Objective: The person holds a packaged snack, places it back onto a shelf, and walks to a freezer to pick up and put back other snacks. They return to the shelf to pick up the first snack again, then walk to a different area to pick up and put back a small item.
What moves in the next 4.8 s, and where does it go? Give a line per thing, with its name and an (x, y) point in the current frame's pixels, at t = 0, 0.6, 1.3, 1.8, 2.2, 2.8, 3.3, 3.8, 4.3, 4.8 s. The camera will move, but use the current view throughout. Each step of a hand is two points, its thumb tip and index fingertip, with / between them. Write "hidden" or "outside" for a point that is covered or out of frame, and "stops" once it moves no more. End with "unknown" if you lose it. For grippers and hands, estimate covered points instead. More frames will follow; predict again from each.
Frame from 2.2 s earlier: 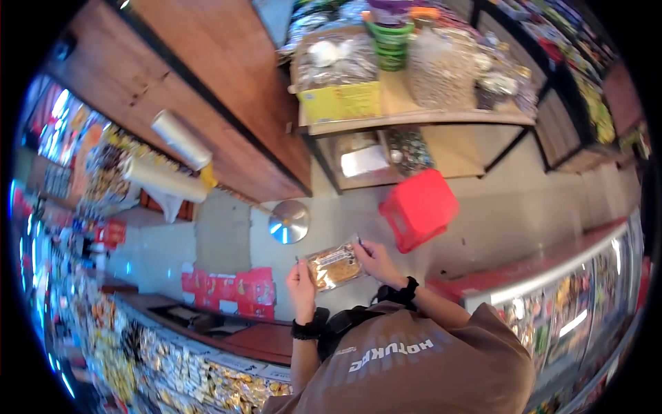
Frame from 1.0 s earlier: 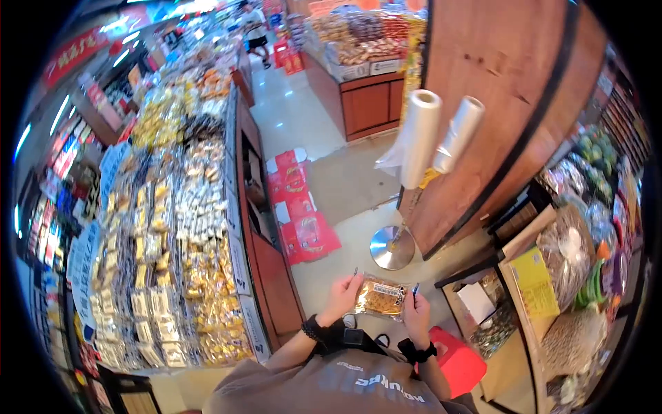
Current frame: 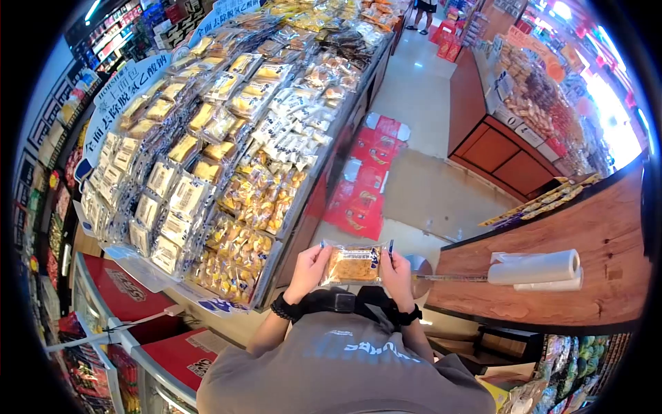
clear packet of brown cake: (354, 265) (386, 194) (389, 143) (351, 101) (321, 82) (284, 56) stops
left hand: (329, 244)/(333, 254) (381, 170)/(384, 175) (383, 112)/(383, 120) (330, 87)/(330, 94) (306, 73)/(304, 75) (288, 47)/(280, 47) (291, 52)/(283, 46) (292, 53)/(283, 43) (334, 74)/(322, 73) (361, 162)/(352, 166)
right hand: (383, 250)/(378, 257) (413, 175)/(410, 180) (411, 125)/(408, 131) (365, 86)/(363, 86) (337, 65)/(334, 63) (302, 42)/(298, 37) (298, 52)/(290, 45) (300, 39)/(295, 36) (325, 66)/(321, 69) (337, 131)/(336, 137)

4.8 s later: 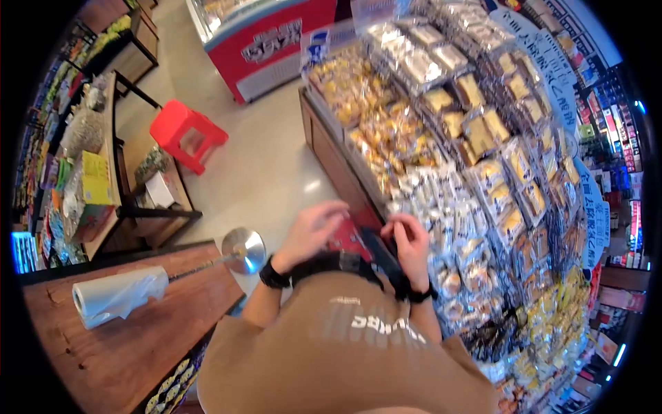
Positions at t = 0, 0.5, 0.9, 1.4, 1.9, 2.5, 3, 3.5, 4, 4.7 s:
left hand: (340, 217)/(344, 206) (285, 207)/(290, 200) (306, 208)/(311, 202) (338, 257)/(343, 249) (355, 326)/(363, 321) (347, 294)/(349, 291) (304, 262)/(303, 262) (320, 285)/(319, 283) (349, 298)/(351, 296) (333, 265)/(334, 264)
right hand: (396, 221)/(390, 215) (370, 212)/(364, 207) (361, 228)/(356, 224) (369, 281)/(369, 274) (365, 345)/(365, 340) (361, 314)/(362, 312) (355, 294)/(354, 295) (371, 298)/(369, 300) (371, 320)/(370, 322) (361, 277)/(363, 276)

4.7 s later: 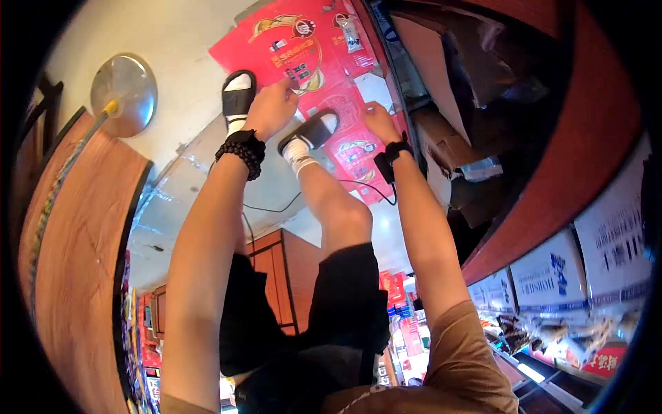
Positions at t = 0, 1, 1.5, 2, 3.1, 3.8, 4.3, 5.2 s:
small white snack packet: (351, 34) (302, 89) (251, 163) outside hidden hidden hidden hidden
left hand: (293, 92)/(294, 85) (269, 100)/(267, 88) (233, 141)/(238, 131) outside unknown
right hand: (358, 109)/(361, 104) (270, 126)/(267, 123) (282, 165)/(275, 154) outside unknown

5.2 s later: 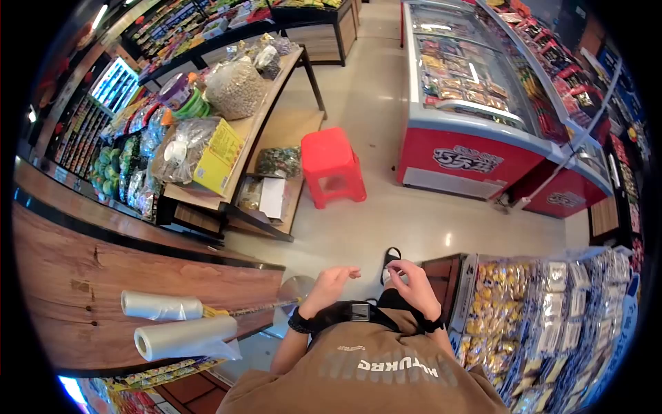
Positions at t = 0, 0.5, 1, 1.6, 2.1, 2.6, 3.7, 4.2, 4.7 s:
clear packet of brown cake: (474, 96) (474, 96) (474, 96) (474, 96) (474, 96) (474, 96) (488, 97) (488, 110) (486, 115)
left hand: (349, 270)/(358, 270) (401, 178)/(402, 174) (428, 133)/(429, 134) (445, 87)/(448, 90) (472, 89)/(477, 89) (487, 89)/(483, 86) (492, 77)/(489, 77) (489, 82)/(488, 82) (487, 89)/(484, 88)
right hand: (394, 272)/(392, 265) (435, 165)/(431, 163) (456, 141)/(453, 143) (462, 88)/(460, 90) (493, 95)/(493, 96) (508, 99)/(510, 99) (511, 94)/(509, 96) (510, 104)/(506, 107) (507, 109)/(504, 113)

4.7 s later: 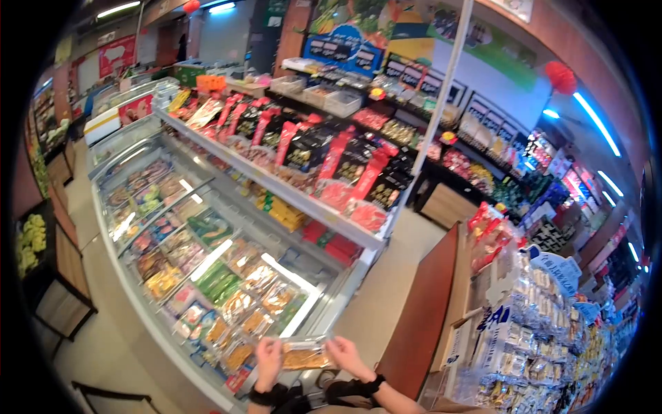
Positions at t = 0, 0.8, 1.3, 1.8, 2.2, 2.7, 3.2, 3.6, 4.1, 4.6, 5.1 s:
clear packet of brown cake: (305, 356) (382, 385) outside outside outside outside outside outside hidden hidden hidden
left hand: (280, 339)/(278, 343) (373, 364)/(371, 372) (430, 409)/outside outside outside outside outside outside unknown
right hand: (327, 340)/(327, 346) (412, 381)/(403, 386) outside outside outside outside outside outside unknown

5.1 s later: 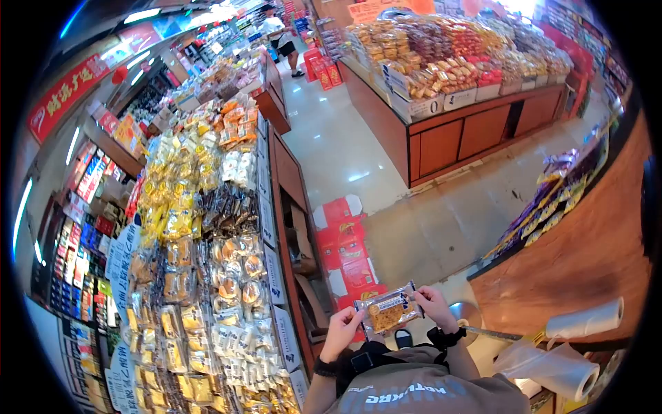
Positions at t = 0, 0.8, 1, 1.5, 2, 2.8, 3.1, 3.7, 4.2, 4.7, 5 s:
clear packet of brown cake: (391, 312) (275, 305) (266, 322) (250, 325) (201, 279) (173, 255) stops
left hand: (363, 310)/(359, 321) (252, 318)/(257, 324) (247, 339)/(254, 344) (237, 345)/(244, 349) (191, 294)/(196, 297) (168, 266)/(170, 268) (165, 269)/(166, 268) (155, 261)/(156, 258) (205, 297)/(206, 295) (270, 340)/(269, 338) (299, 362)/(297, 360)
right hand: (413, 292)/(411, 296) (288, 286)/(286, 283) (273, 296)/(269, 293) (248, 299)/(245, 299) (201, 258)/(200, 260) (172, 237)/(169, 237) (172, 242)/(165, 243) (188, 213)/(187, 216) (203, 266)/(205, 271) (238, 305)/(240, 310) (270, 317)/(271, 320)

